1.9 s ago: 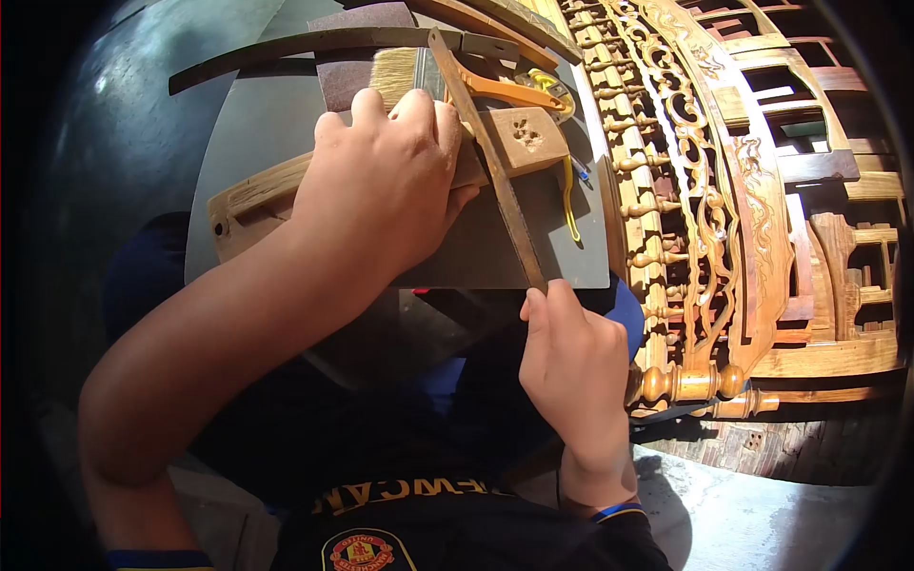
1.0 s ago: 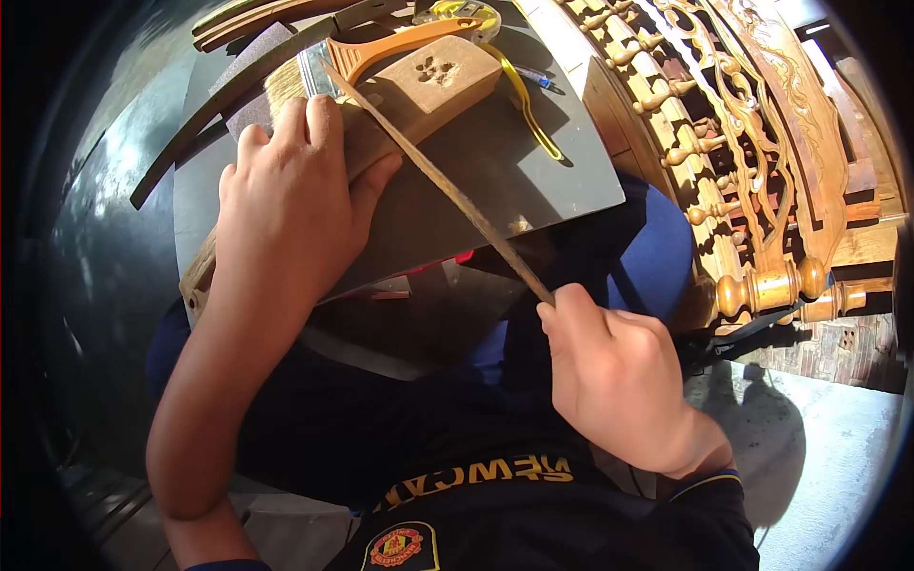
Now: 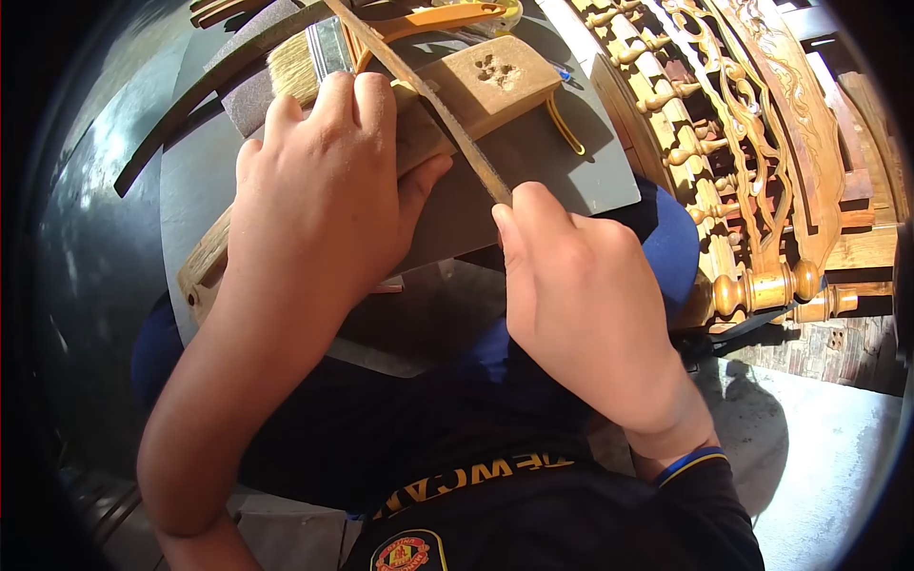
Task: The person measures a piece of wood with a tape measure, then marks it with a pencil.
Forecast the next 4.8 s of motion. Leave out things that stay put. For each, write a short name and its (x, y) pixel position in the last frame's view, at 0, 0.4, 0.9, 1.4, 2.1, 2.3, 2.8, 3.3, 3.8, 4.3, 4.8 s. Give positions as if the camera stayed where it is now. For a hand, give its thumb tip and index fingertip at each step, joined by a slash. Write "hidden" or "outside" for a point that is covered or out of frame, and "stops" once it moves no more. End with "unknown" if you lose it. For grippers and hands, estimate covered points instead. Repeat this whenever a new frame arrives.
long flat metal file: (426, 97) (438, 127) (480, 150) hidden hidden hidden hidden hidden hidden hidden hidden
paintbrush with orange handle: (368, 36) (368, 36) (368, 36) (368, 36) (368, 36) (368, 36) (364, 27) outside hidden hidden hidden
short notched wooden stick: (404, 97) (413, 97) (385, 75) (298, 128) (276, 11) outside (254, 3) (244, 11) outside (240, 17) (265, 20)
left hand: (418, 156)/(361, 108) (417, 155)/(357, 101) (396, 132)/(335, 81) (280, 163)/(264, 138) (266, 23)/(266, 23) (228, 19)/outside (239, 24)/(259, 2) (236, 25)/outside (249, 16)/outside outside outside
right hand: (497, 223)/(528, 238) (537, 300)/(566, 322) (641, 362)/(647, 386) outside/(650, 41) (432, 12)/(415, 8) (425, 25)/(417, 22) (424, 31)/(425, 13) outside unknown

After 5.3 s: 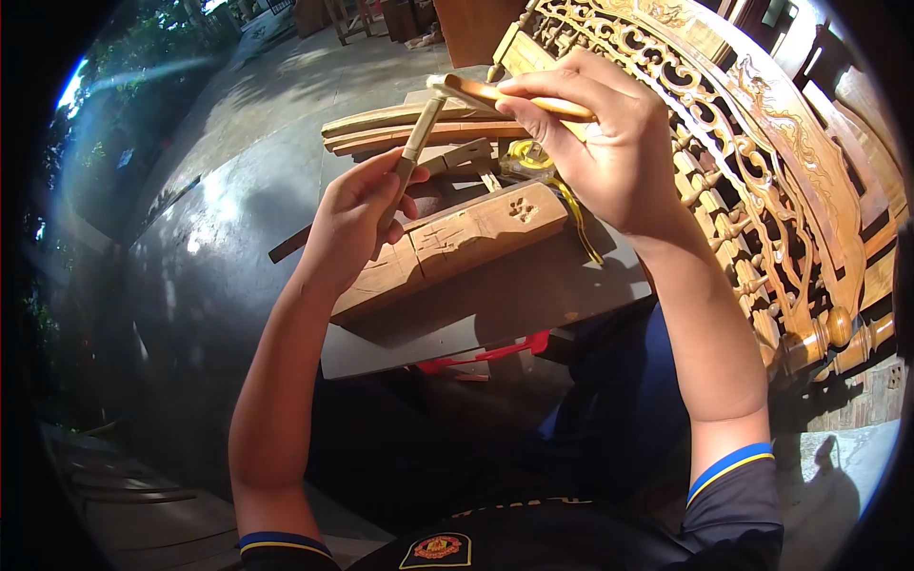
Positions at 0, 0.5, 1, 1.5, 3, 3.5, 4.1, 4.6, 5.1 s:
paintbrush with orange handle: (500, 100) (482, 88) (414, 171) (412, 207) (471, 143) (468, 195) (471, 258) (476, 206) (480, 157)
short notched wooden stick: (404, 171) (395, 149) (386, 141) (400, 165) (388, 184) (397, 181) (390, 179) (379, 181) (383, 210)
left hand: (397, 176)/(413, 159) (383, 159)/(413, 164) (374, 167)/(397, 158) (355, 162)/(402, 163) (374, 168)/(406, 163) (385, 174)/(405, 169) (379, 174)/(391, 163) (368, 165)/(392, 168) (381, 174)/(404, 176)
right hand: (510, 108)/(513, 87) (507, 94)/(512, 74) (488, 160)/(467, 116) (473, 193)/(461, 161) (507, 140)/(492, 113) (505, 145)/(493, 138) (499, 181)/(480, 174) (546, 87)/(527, 66) (535, 131)/(518, 112)

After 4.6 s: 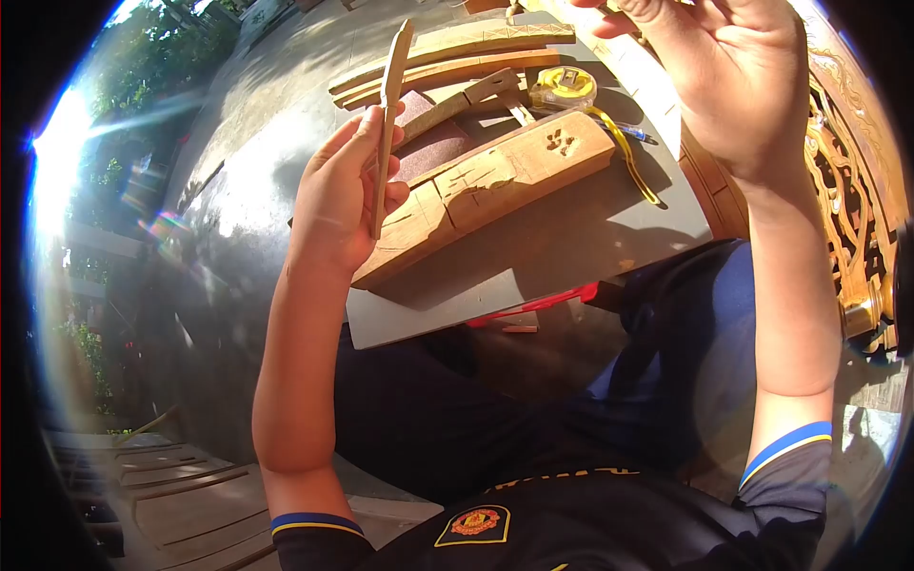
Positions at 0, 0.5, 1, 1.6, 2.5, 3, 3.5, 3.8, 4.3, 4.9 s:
paintbrush with orange handle: (492, 124) (490, 62) (459, 78) (491, 86) (381, 124) (366, 175) (325, 84) (376, 92) (377, 139) (398, 165)
short notched wooden stick: (387, 126) (395, 157) hidden hidden hidden (343, 129) (358, 153) (373, 160) (372, 166) (356, 133)
left hand: (370, 110)/(401, 110) (386, 117)/(416, 116) (403, 128)/(407, 128) (400, 138)/(405, 93) (326, 123)/(343, 99) (354, 127)/(337, 61) (354, 139)/(326, 53) (368, 150)/(319, 59) (358, 131)/(380, 69) (382, 168)/(365, 60)
right hand: outside (563, 22)/(535, 3) (509, 147)/(474, 113) (533, 133)/(486, 84) (498, 236)/(389, 188) (483, 248)/(408, 173) (501, 190)/(392, 107) (503, 182)/(438, 115) (483, 212)/(433, 157) (484, 238)/(437, 198)

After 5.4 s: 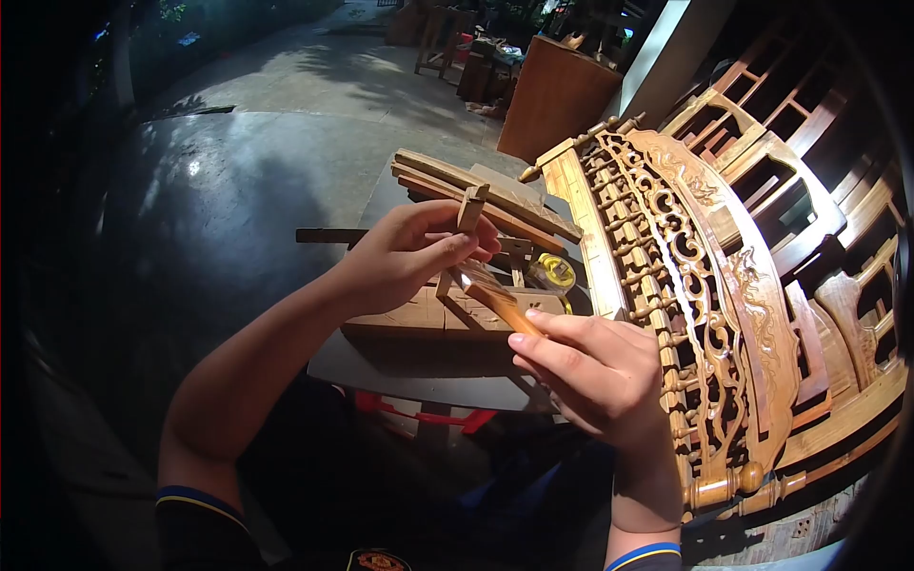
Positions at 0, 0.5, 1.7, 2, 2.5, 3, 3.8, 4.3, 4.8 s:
paintbrush with orange handle: (503, 304) (498, 304) (473, 329) (490, 308) (586, 253) (617, 248) (546, 231) (554, 228) (554, 233)
short notched wooden stick: (461, 240) (451, 239) (447, 234) (441, 253) (478, 226) (481, 224) (462, 313) stops
left hand: (476, 242)/(492, 235) (465, 215)/(483, 222) (467, 218)/(479, 226) (463, 214)/(472, 242) (463, 249)/(477, 222) (463, 251)/(486, 200) (474, 331)/(475, 300) (472, 317)/(476, 301) (474, 320)/(482, 305)
right hand: (522, 362)/(519, 341) (525, 361)/(524, 343) (505, 377)/(495, 357) (523, 365)/(520, 344) (594, 316)/(602, 291) (607, 292)/(621, 272) (600, 240)/(592, 236) (597, 233)/(612, 225) (562, 281)/(560, 275)

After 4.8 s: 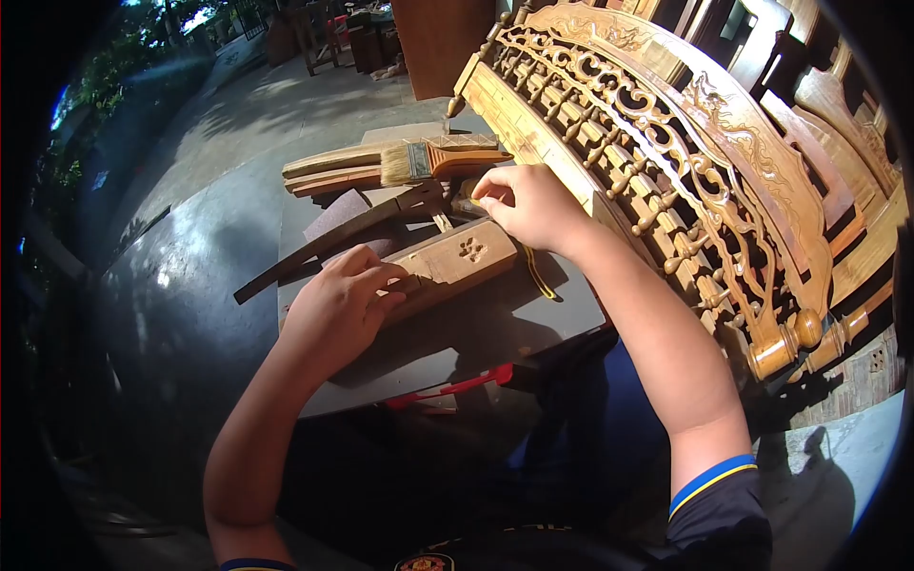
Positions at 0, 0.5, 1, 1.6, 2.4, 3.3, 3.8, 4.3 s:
short notched wooden stick: (394, 290) (389, 289) (361, 306) (361, 306) (397, 284) (382, 300) (390, 302) (394, 309)
left hand: (395, 297)/(399, 277) (397, 305)/(395, 276) (281, 250)/(271, 232) (333, 272)/(331, 256) (388, 294)/(389, 275) (410, 327)/(406, 282) (408, 331)/(395, 283) (409, 333)/(393, 300)
right hand: (484, 203)/(482, 197) (429, 215)/(420, 212) (424, 219)/(412, 208) (429, 249)/(429, 236) (406, 265)/(428, 256) (401, 272)/(432, 269) (411, 278)/(435, 270) (414, 283)/(429, 269)

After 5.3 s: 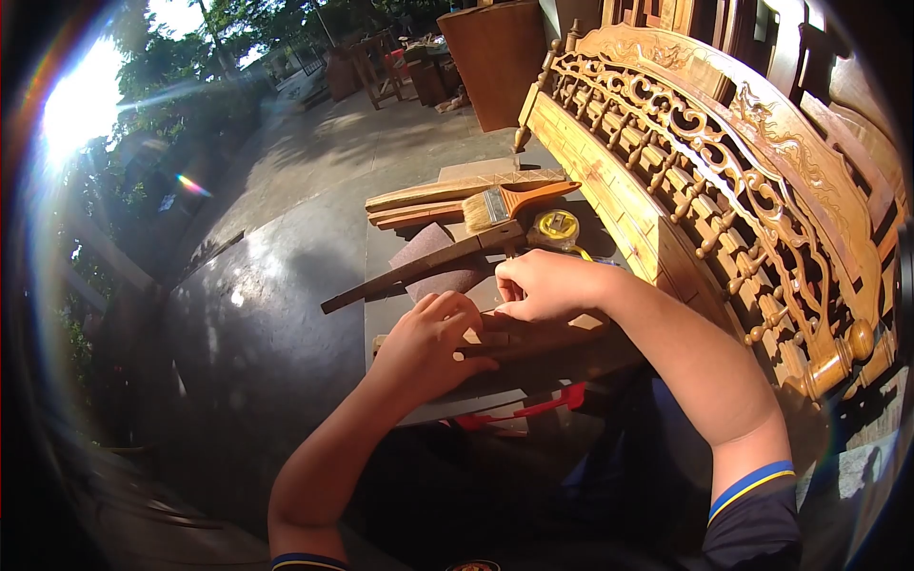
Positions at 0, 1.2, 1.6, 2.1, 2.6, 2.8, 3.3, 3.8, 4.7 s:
long flat metal file: hidden (498, 327) (494, 334) (480, 321) (483, 323) (483, 319) (498, 337) stops
short notched wooden stick: (478, 338) (383, 388) stops
left hand: (490, 364)/(476, 334) (467, 333)/(460, 326) (472, 335)/(457, 330) (467, 334)/(454, 330) (473, 331)/(457, 329) (474, 333)/(458, 331) (470, 330)/(456, 330) stops
right hand: (502, 313)/(518, 304) (576, 397)/(537, 333) (572, 414)/(532, 353) (547, 394)/(511, 337) (557, 391)/(515, 336) (558, 389)/(516, 329) (573, 404)/(532, 352) (575, 397)/(530, 340) (560, 381)/(516, 333)

